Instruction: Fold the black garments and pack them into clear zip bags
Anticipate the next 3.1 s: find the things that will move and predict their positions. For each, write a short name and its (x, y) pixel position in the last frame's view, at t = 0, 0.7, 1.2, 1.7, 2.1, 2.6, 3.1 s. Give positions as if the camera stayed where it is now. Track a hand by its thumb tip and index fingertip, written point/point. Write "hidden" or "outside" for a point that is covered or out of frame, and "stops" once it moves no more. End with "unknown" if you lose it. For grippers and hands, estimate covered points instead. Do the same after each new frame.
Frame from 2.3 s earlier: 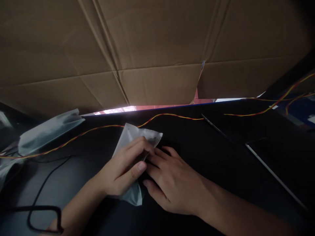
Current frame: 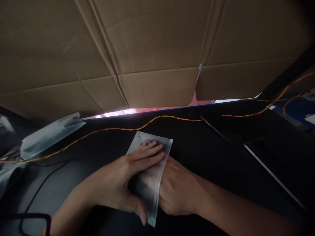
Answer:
clear zip bag with barcode label: (144, 176) (144, 188) (150, 169) (152, 176) (145, 180) (136, 205) (134, 209)
black garment: (145, 180) (142, 185) (149, 168) (151, 172) (145, 178) (134, 205) (133, 209)
left hand: (149, 228)/(168, 155) (157, 190)/(165, 151) (150, 179)/(151, 139) (149, 179)/(151, 139) (148, 169)/(150, 141) (149, 156)/(147, 159) (152, 159)/(150, 163)
right hand: (142, 197)/(136, 180) (140, 209)/(131, 205) (163, 168)/(163, 150) (165, 160)/(166, 143) (170, 185)/(161, 183) (157, 159)/(159, 163) (149, 183)/(148, 149)

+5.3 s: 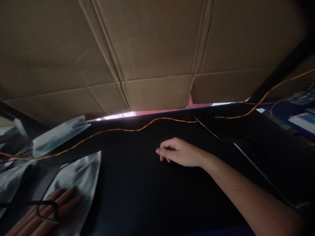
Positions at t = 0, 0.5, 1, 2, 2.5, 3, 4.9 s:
clear zip bag with barcode label: hidden (58, 183) (58, 183) (58, 183) (97, 184) (130, 185) (153, 169)
black garment: hidden hidden hidden hidden hidden (132, 185) (153, 169)
right hand: (154, 151)/(162, 162) (158, 148)/(167, 156) (160, 150)/(159, 133) (159, 151)/(158, 134) (159, 150)/(159, 134) (160, 151)/(159, 135) (172, 134)/(170, 133)

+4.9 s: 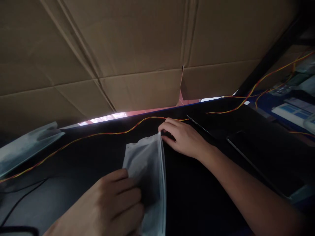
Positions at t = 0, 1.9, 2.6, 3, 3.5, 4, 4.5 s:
clear zip bag with barcode label: (144, 184) (40, 201) stops
black garment: (144, 185) (151, 170) (138, 174) (135, 173) (132, 178) (139, 175) (144, 177)
left hand: (144, 221)/(132, 222) (137, 187)/(136, 197) (140, 170)/(137, 159) (109, 180)/(117, 155) (107, 145)/(113, 138) (124, 196)/(125, 191) (130, 227)/(132, 186)
right hand: (163, 137)/(161, 136) (147, 173)/(148, 169) (168, 145)/(156, 137) (178, 138)/(166, 135) (177, 198)/(177, 197) (158, 147)/(154, 139) (158, 147)/(153, 124)

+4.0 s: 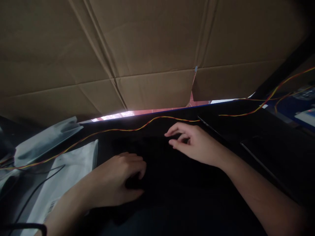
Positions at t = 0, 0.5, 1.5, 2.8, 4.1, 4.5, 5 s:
black garment: (150, 170) (155, 174) (156, 176) (160, 186) (176, 189) (171, 183) (172, 183)
left hand: (135, 189)/(136, 185) (140, 219)/(143, 181) (129, 144)/(132, 133) unknown
right hand: (170, 145)/(166, 138) (169, 146)/(165, 123) (172, 134)/(166, 123) (216, 183)/(210, 176) unknown

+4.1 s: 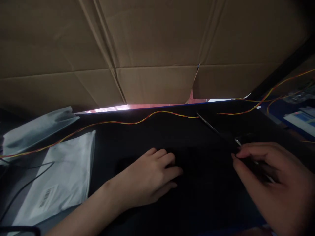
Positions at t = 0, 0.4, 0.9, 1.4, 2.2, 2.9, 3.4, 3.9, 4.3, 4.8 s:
clear zip bag with barcode label: (59, 176) (59, 176) (59, 176) (59, 176) (59, 176) (59, 176) (59, 176) (59, 176) (130, 166) (115, 162)
black garment: (175, 178) (170, 173) (171, 174) (162, 176) (158, 175) (143, 176) (152, 177) (156, 175) (156, 175) (152, 174)
left hand: (174, 185)/(181, 176) (162, 177)/(184, 171) (169, 183)/(188, 172) (171, 184)/(187, 172) (171, 178)/(178, 170) (140, 129)/(141, 139) (144, 165)/(138, 168) (95, 169)/(98, 159) (142, 155)/(149, 161) (105, 145)/(98, 161)

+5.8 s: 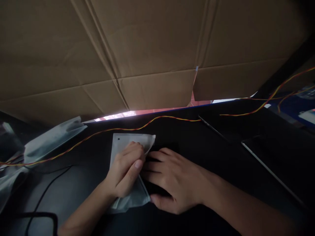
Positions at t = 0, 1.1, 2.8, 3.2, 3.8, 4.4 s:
clear zip bag with barcode label: (129, 172) (141, 164) (148, 171) (142, 169) (144, 174) (139, 174)
black garment: (154, 174) (146, 169) (145, 173) (141, 171) (144, 174) (141, 174)
left hand: (141, 160)/(136, 172) (141, 202)/(152, 141) (151, 200)/(159, 146) (146, 179)/(155, 146) (152, 182)/(163, 153) (147, 184)/(163, 154)
right hand: (149, 198)/(142, 181) (148, 173)/(141, 166) (146, 180)/(137, 175) (157, 172)/(154, 181) (165, 156)/(162, 153) (167, 155)/(159, 153)

